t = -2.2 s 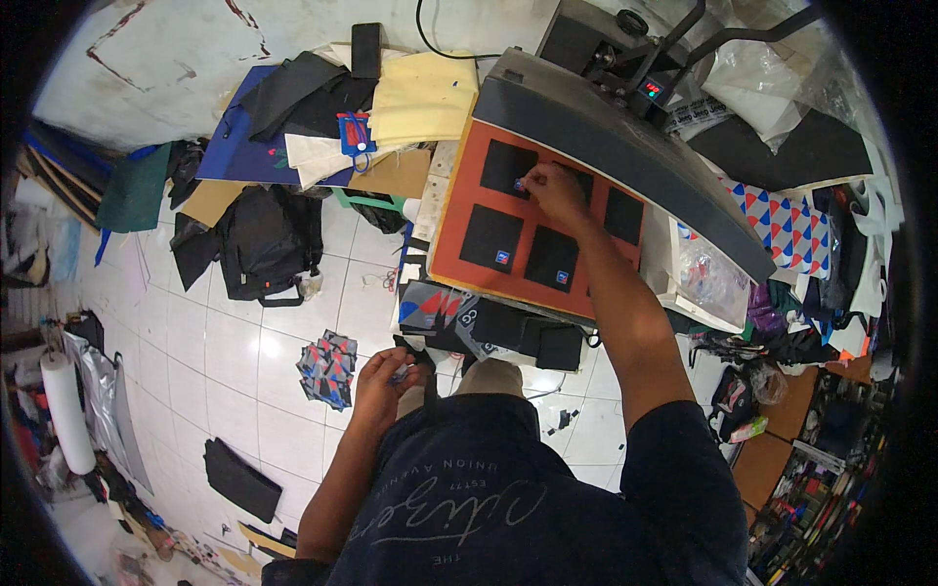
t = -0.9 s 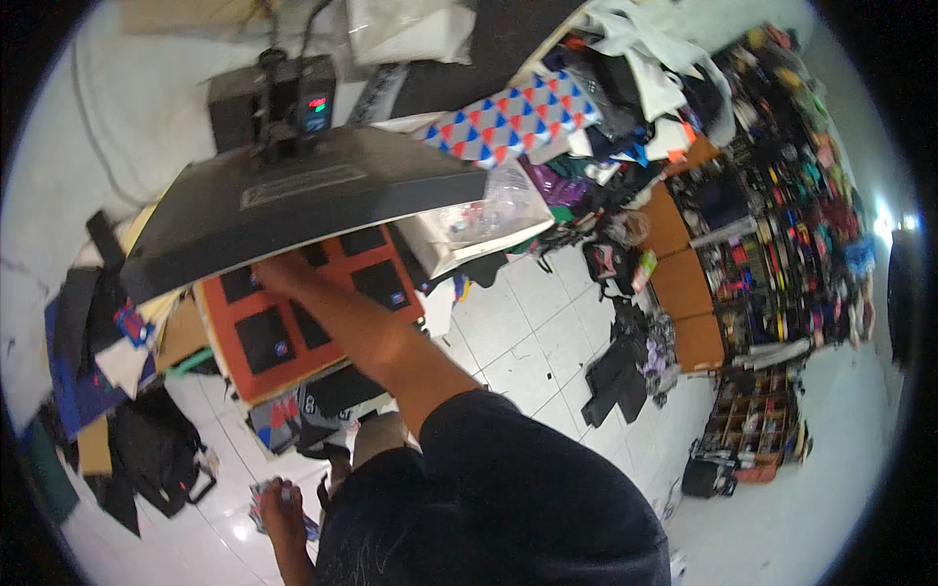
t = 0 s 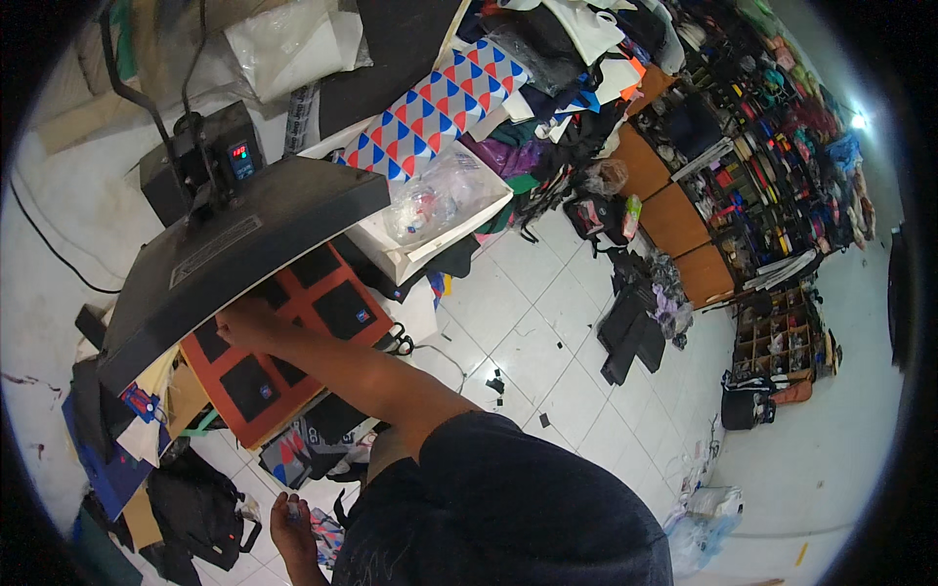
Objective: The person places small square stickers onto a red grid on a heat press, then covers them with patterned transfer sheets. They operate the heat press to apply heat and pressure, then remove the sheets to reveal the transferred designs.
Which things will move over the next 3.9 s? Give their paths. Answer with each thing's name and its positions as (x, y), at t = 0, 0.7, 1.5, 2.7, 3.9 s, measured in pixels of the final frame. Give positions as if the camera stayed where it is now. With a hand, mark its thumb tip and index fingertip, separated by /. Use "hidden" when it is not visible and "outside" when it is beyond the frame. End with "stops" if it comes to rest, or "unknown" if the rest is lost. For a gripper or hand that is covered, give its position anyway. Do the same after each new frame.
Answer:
small blue square sticker: hidden hidden (329, 436) (328, 419) (271, 295)
bunch of small stickers: (293, 510) (302, 446) (335, 450) (333, 439) (335, 498)
left hand: (282, 504)/(285, 494) (313, 455)/(306, 439) (330, 442)/(328, 432) (326, 428)/(322, 420) (321, 489)/(319, 485)
right hand: (224, 333)/(226, 324) (321, 446)/(318, 435) (341, 432)/(332, 426) (350, 418)/(338, 410) (275, 285)/(280, 281)

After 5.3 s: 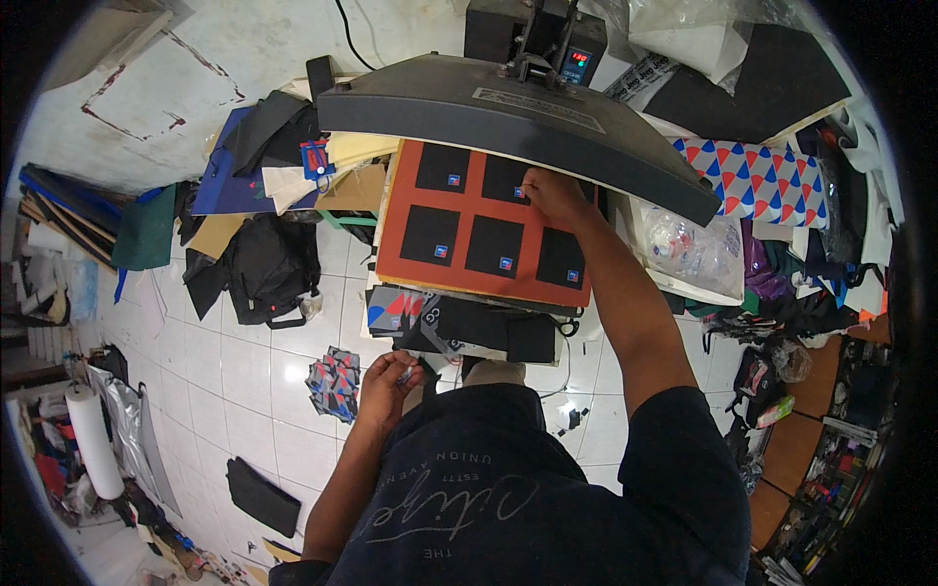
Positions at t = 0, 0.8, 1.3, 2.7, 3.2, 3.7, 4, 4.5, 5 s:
small blue square sticker: hidden hidden hidden (469, 329) (493, 296) (584, 207) stops
bunch of small stickers: (406, 375) (405, 374) (438, 326) (457, 346) (460, 352) (400, 376) stops
left hand: (405, 359)/(406, 356) (404, 359)/(407, 355) (428, 323)/(430, 314) (457, 330)/(458, 324) (462, 333)/(464, 333) (396, 356)/(401, 354) (394, 365)/(397, 363) stops
right hand: (524, 188)/(531, 187) (530, 176)/(536, 173) (470, 302)/(468, 297) (473, 338)/(473, 332) (506, 292)/(504, 290) (586, 201)/(589, 199) stops

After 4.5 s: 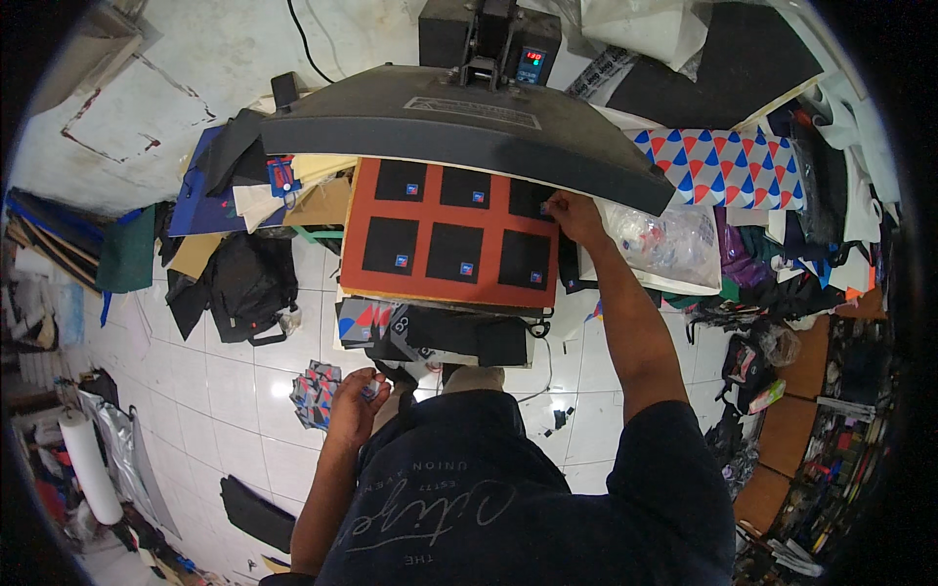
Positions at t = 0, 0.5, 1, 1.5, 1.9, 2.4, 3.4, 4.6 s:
bunch of small stickers: (369, 390) (374, 390) (373, 391) (374, 391) (373, 390) (371, 394) (421, 389) (627, 225)
left hand: (363, 373)/(371, 371) (365, 374)/(372, 373) (366, 375)/(373, 373) (368, 374)/(374, 372) (370, 375)/(376, 373) (368, 379)/(372, 378) (423, 377)/(430, 373) (629, 229)/(628, 220)
right hand: (548, 206)/(553, 203) (547, 204)/(553, 203) (547, 206)/(554, 204) (547, 205)/(554, 204) (548, 205)/(553, 203) (554, 198)/(559, 195) (529, 432)/(533, 429) (615, 440)/(613, 444)

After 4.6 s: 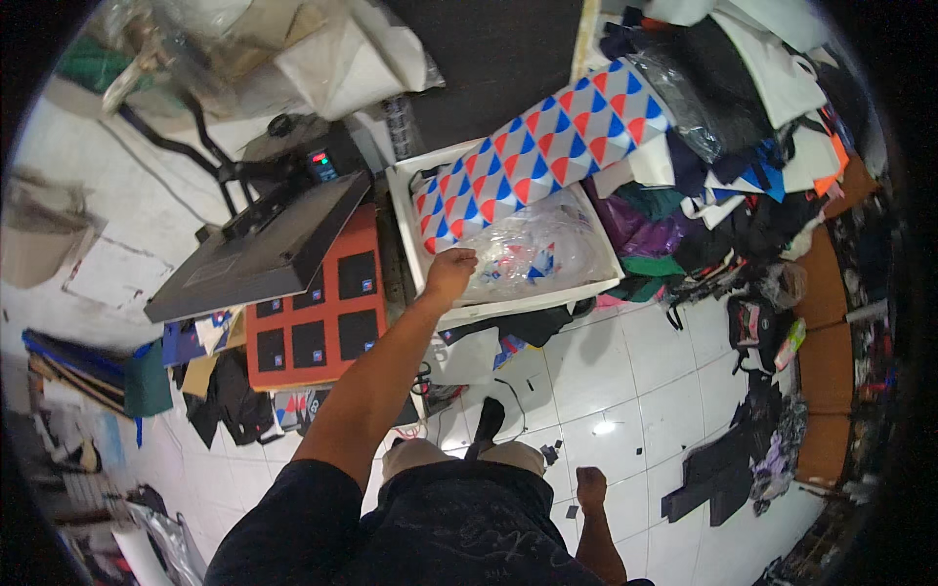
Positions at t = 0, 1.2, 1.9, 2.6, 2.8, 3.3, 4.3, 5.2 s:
black heat press lid with handle: (264, 261) (295, 223) (269, 305) (320, 300) (329, 298) (342, 293) (318, 297) (318, 297)
left hand: (474, 263)/(476, 254) (335, 514)/(340, 512) (256, 439)/(260, 436) (286, 357)/(287, 318) (309, 358)/(310, 328) (285, 336)/(298, 326) (290, 338)/(292, 327) (277, 328)/(283, 322)
right hand: (581, 469)/(581, 473) (144, 105)/(152, 65) (142, 298)/(174, 238) (266, 386)/(277, 358) (275, 381)/(286, 354) (291, 378)/(298, 349) (320, 395)/(332, 394) (354, 414)/(369, 390)

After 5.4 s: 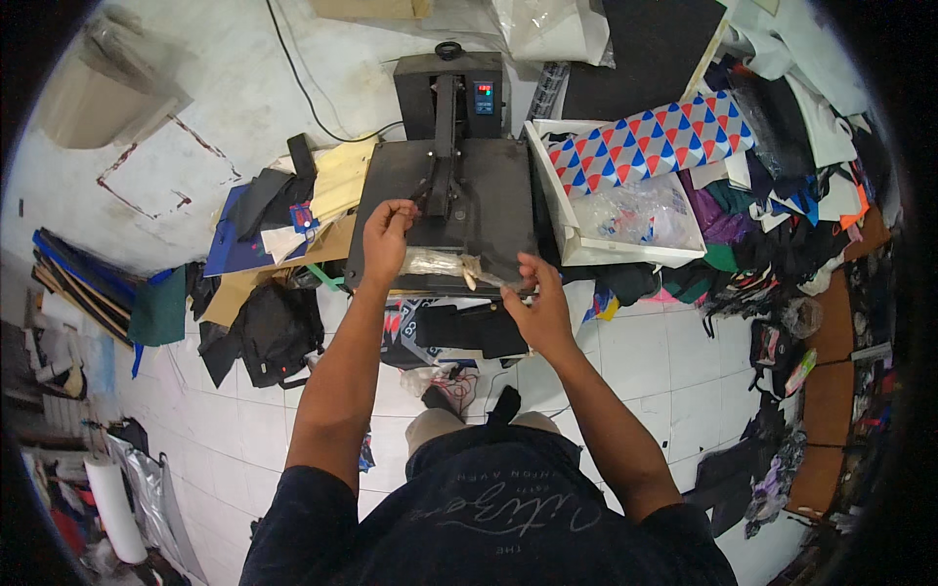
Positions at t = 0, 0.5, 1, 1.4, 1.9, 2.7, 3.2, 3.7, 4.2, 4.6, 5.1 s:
left hand: (405, 209)/(411, 207) (292, 421)/(367, 375) (120, 497)/(152, 543) (105, 486)/(132, 527) (113, 475)/(141, 517) (350, 307)/(359, 311) (357, 300)/(376, 296) (373, 287)/(388, 278) (377, 287)/(392, 281) (376, 286)/(390, 281) (366, 348)/(370, 351)
right hand: (507, 294)/(523, 260) (420, 285)/(430, 250) (432, 273)/(444, 251) (433, 272)/(448, 251) (431, 272)/(443, 252) (425, 282)/(432, 265) (429, 287)/(442, 270) (431, 295)/(453, 273) (434, 296)/(452, 286) (434, 280)/(455, 257) (416, 275)/(433, 251)

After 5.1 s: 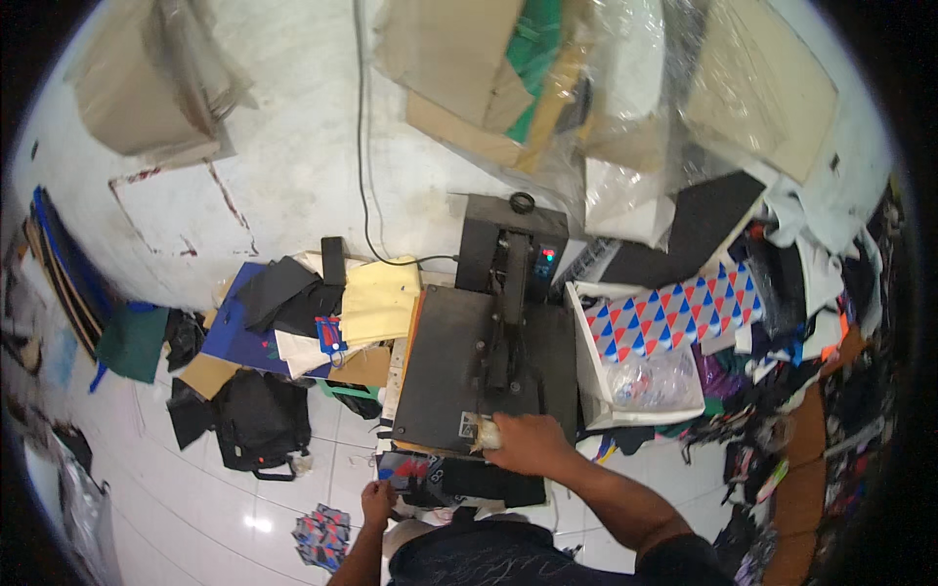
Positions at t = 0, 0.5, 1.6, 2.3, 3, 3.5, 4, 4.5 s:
black heat press lid with handle: (487, 371) (487, 371) (490, 372) (512, 365) (562, 289) (567, 298) (521, 321) (521, 321)
left hand: (386, 482)/(389, 486) (357, 524)/(358, 525) (375, 527)/(377, 529) (360, 538)/(365, 541) outside (341, 580)/(341, 581) (382, 470)/(378, 452) (431, 435)/(430, 411)
right hand: (489, 454)/(503, 430) (489, 449)/(501, 428) (492, 450)/(509, 426) (596, 302)/(605, 291) (605, 109)/(620, 84) (604, 95)/(616, 54) (562, 449)/(565, 444) (512, 472)/(515, 455)

